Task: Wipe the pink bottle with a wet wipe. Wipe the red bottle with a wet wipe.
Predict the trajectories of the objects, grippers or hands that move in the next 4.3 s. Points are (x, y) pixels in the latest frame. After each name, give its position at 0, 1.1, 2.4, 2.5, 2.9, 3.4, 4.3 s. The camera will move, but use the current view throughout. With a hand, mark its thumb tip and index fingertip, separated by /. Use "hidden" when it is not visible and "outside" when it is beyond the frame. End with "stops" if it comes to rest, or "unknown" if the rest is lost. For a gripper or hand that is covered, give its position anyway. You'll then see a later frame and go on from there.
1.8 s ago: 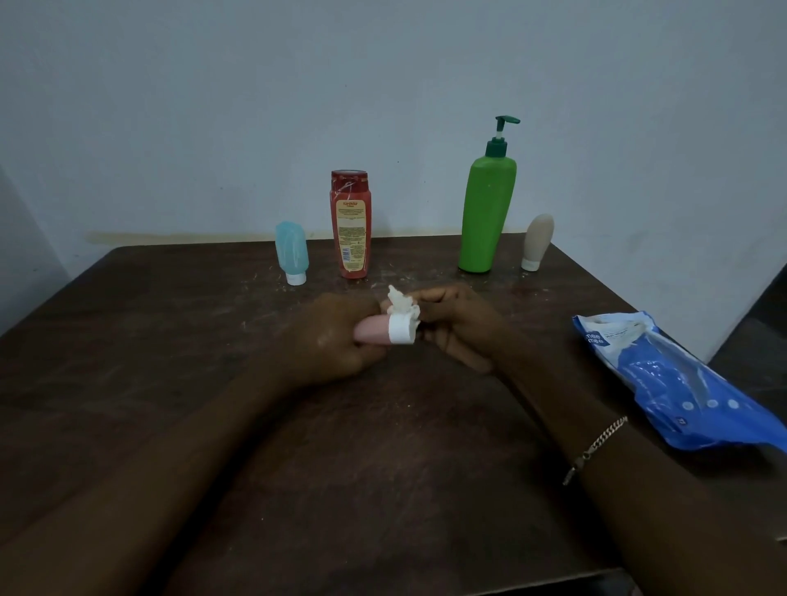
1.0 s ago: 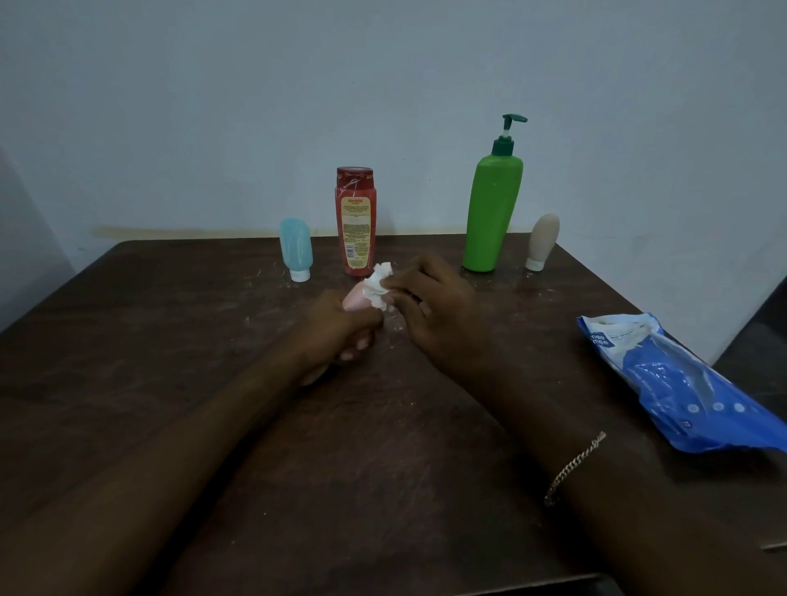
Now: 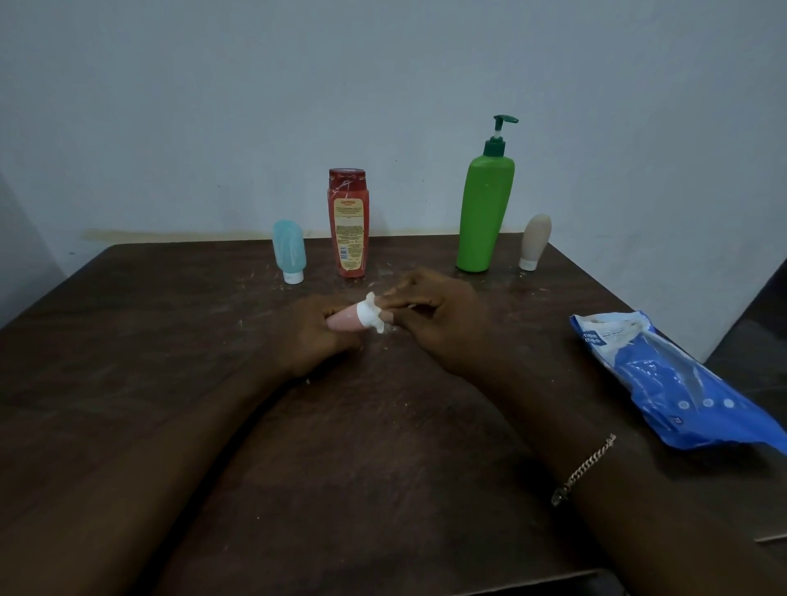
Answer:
small pink bottle with white cap: (346, 320) (350, 316) (354, 317) (361, 313) (394, 284) (442, 240) (433, 241)
crumpled white wet wipe: (376, 313) (377, 298) (399, 310) (419, 288) (466, 280) stops
left hand: (362, 340)/(367, 320) (364, 336)/(367, 316) (374, 337)/(376, 320) (392, 317)/(385, 309) (385, 293)/(387, 260) (426, 239)/(442, 222) (421, 233)/(435, 208)
right hand: (390, 309)/(379, 290) (379, 299)/(379, 291) (407, 305)/(401, 293) (423, 295)/(423, 270) (466, 286)/(469, 274) stops

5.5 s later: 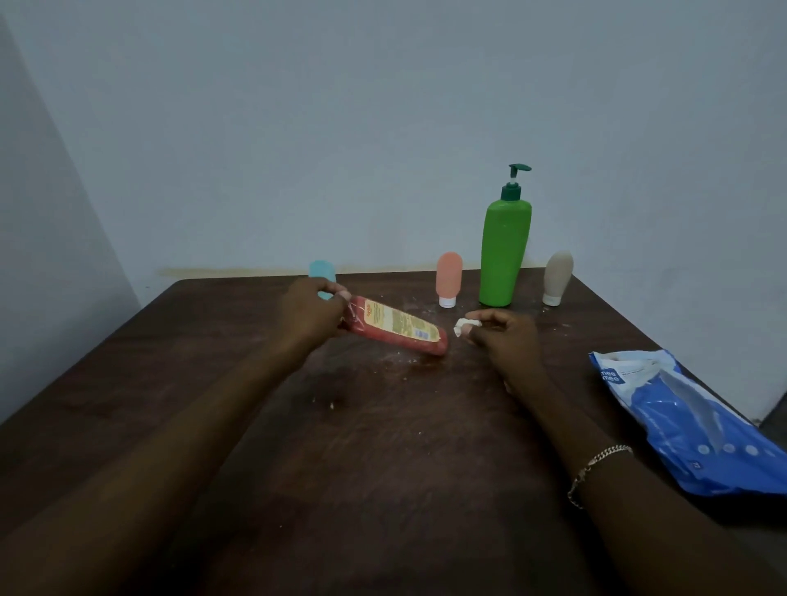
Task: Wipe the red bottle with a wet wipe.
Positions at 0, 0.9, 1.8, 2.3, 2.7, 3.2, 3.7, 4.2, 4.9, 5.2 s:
crumpled white wet wipe: (465, 326) (423, 350) (392, 355) (374, 373) (396, 372) (412, 352) (424, 360) (451, 337) (456, 329) (463, 329)
red bottle with yellow label: (391, 324) (393, 352) (391, 360) (387, 357) (396, 359) (398, 360) (400, 359) (404, 358) stops
left hand: (344, 292)/(343, 293) (377, 375)/(368, 353) (378, 378)/(367, 368) (380, 387)/(372, 367) (381, 387)/(372, 352) (381, 387)/(373, 348) (379, 384)/(371, 345) (381, 386)/(374, 348) (380, 390)/(373, 344) (380, 391)/(372, 338)
right hand: (462, 332)/(467, 317) (426, 348)/(423, 335) (398, 352)/(388, 340) (384, 375)/(373, 356) (403, 371)/(393, 358) (413, 350)/(407, 339) (424, 357)/(423, 347) (451, 331)/(451, 323) (458, 324)/(455, 315) (467, 325)/(462, 316)

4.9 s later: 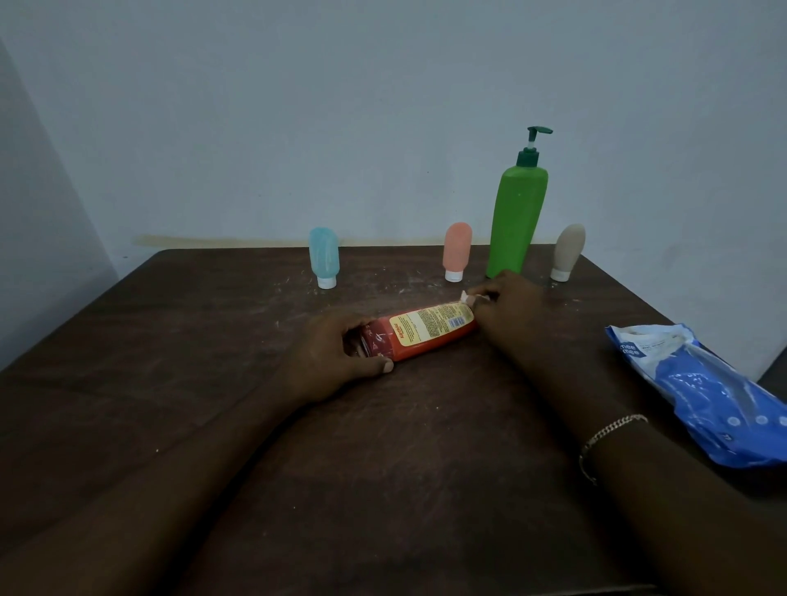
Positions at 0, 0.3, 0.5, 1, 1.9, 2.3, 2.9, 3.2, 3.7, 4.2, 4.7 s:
crumpled white wet wipe: (469, 300) (476, 299) (453, 306) (463, 304) (414, 306) (401, 347) (398, 316) (449, 298) (445, 312) (419, 315) (411, 319)
left hand: (394, 360)/(383, 313) (393, 361)/(383, 307) (393, 361)/(381, 305) (395, 361)/(385, 304) (395, 361)/(390, 308) (394, 360)/(386, 309) (394, 360)/(386, 312) (392, 355)/(384, 315) (389, 345)/(388, 301) (375, 345)/(384, 316) (374, 352)/(380, 325)
right hand: (472, 294)/(468, 285) (481, 295)/(475, 287) (460, 300)/(454, 290) (467, 298)/(469, 291) (424, 302)/(417, 292) (407, 352)/(400, 343) (409, 319)/(403, 312) (457, 296)/(454, 293) (446, 301)/(446, 302) (424, 311)/(420, 299) (416, 312)/(413, 304)

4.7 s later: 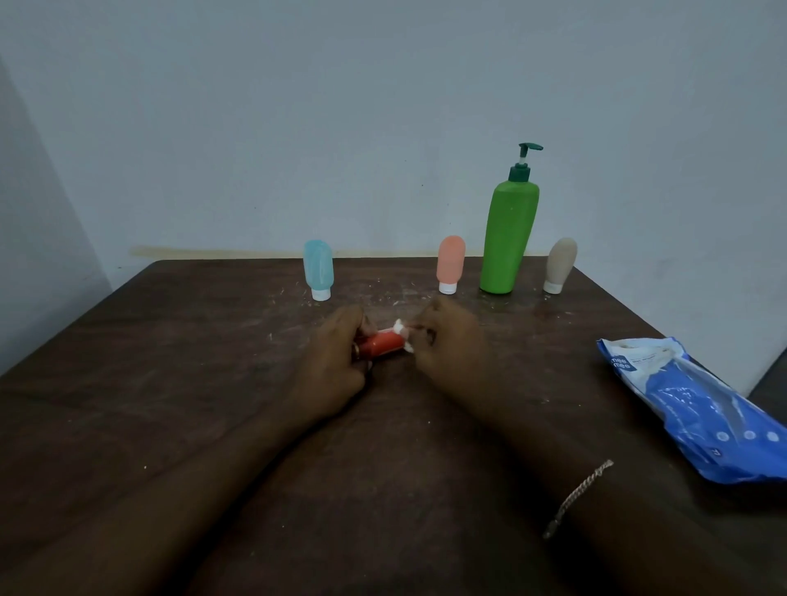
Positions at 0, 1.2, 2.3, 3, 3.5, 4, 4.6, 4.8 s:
crumpled white wet wipe: (403, 333) (464, 322) (429, 337) (389, 350) (398, 353) (372, 365) (369, 339) (392, 348)
red bottle with yellow label: (393, 340) (410, 340) (404, 345) (383, 348) (388, 346) (383, 340) (377, 353) (381, 347)
left hand: (366, 366)/(372, 339) (387, 363)/(377, 332) (388, 374)/(369, 321) (386, 377)/(370, 319) (387, 377)/(372, 320) (385, 380)/(377, 326) (386, 381)/(372, 332) (388, 378)/(374, 324)
right hand: (409, 326)/(405, 318) (471, 317)/(463, 307) (429, 336)/(426, 328) (397, 349)/(388, 338) (402, 351)/(397, 344) (386, 370)/(371, 358) (381, 336)/(373, 327) (402, 350)/(392, 334)

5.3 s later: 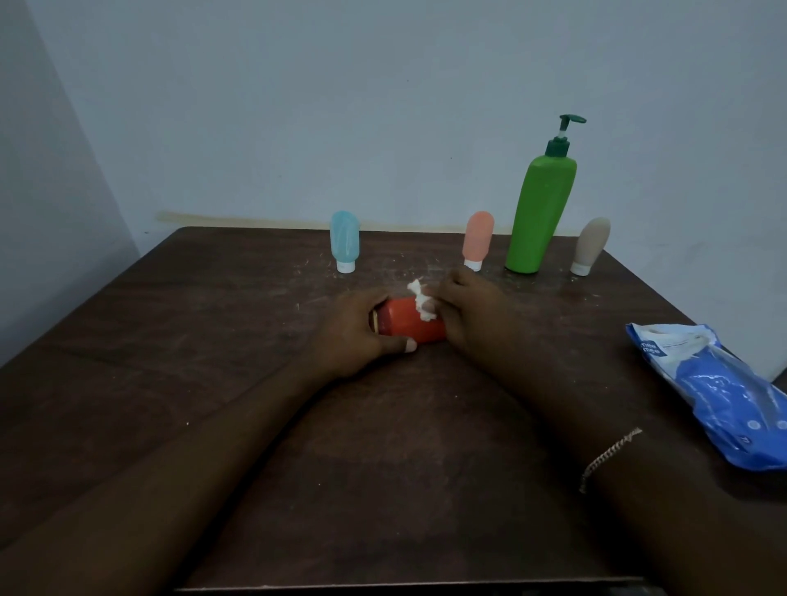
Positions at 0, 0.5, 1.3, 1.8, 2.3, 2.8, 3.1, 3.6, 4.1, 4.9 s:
crumpled white wet wipe: (423, 302) (411, 303) (437, 300) (409, 314) (458, 297) (462, 306) (464, 293) (441, 298) (455, 299) (401, 337)
red bottle with yellow label: (421, 322) (405, 321) (423, 317) (397, 322) (426, 312) (423, 313) (422, 315) (426, 313) (430, 314) (363, 289)
left hand: (418, 345)/(404, 298) (415, 343)/(407, 300) (413, 341)/(405, 294) (405, 342)/(407, 312) (413, 339)/(403, 302) (413, 332)/(404, 298) (409, 332)/(402, 304) (412, 340)/(405, 303) (417, 338)/(409, 304) (386, 255)/(348, 248)
right hand: (434, 306)/(426, 291) (420, 311)/(414, 297) (446, 299)/(439, 290) (414, 323)/(405, 299) (466, 295)/(459, 281) (471, 309)/(465, 295) (476, 299)/(466, 281) (445, 313)/(434, 282) (460, 301)/(450, 285) (397, 333)/(392, 328)

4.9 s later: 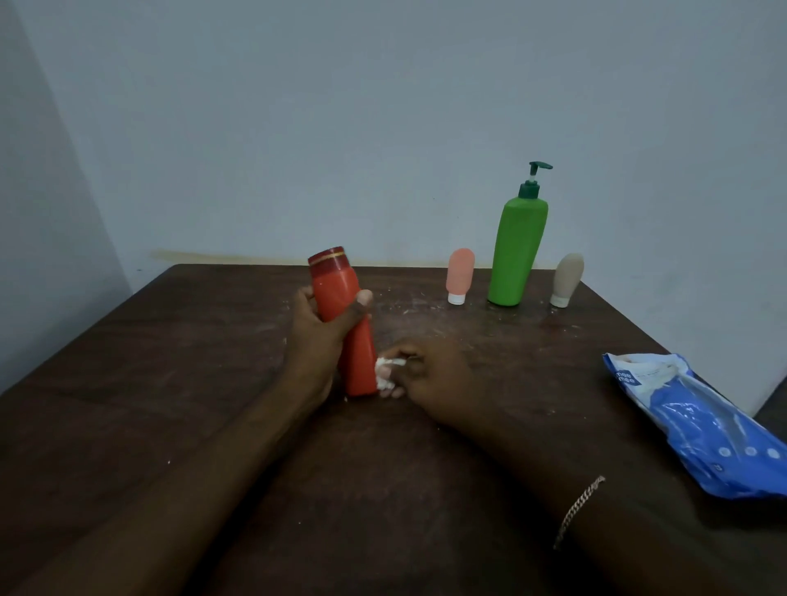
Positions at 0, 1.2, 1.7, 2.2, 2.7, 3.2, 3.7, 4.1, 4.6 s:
crumpled white wet wipe: (386, 371) (396, 355) (412, 341) (408, 349) (410, 347) (419, 341) (388, 332) (389, 300) (416, 299)
red bottle with yellow label: (348, 324) (381, 363) (392, 357) (388, 357) (394, 359) (397, 366) (356, 313) (363, 312) (364, 320)
left hand: (369, 292)/(334, 285) (407, 385)/(391, 336) (411, 376)/(395, 331) (400, 360)/(386, 330) (396, 376)/(387, 329) (401, 388)/(404, 331) (379, 321)/(365, 311) (406, 322)/(391, 299) (389, 339)/(383, 317)
right hand: (381, 367)/(377, 362) (404, 358)/(400, 350) (417, 341)/(419, 337) (415, 355)/(412, 344) (416, 336)/(422, 346) (425, 342)/(413, 341) (399, 335)/(395, 314) (396, 316)/(392, 299) (417, 303)/(426, 279)

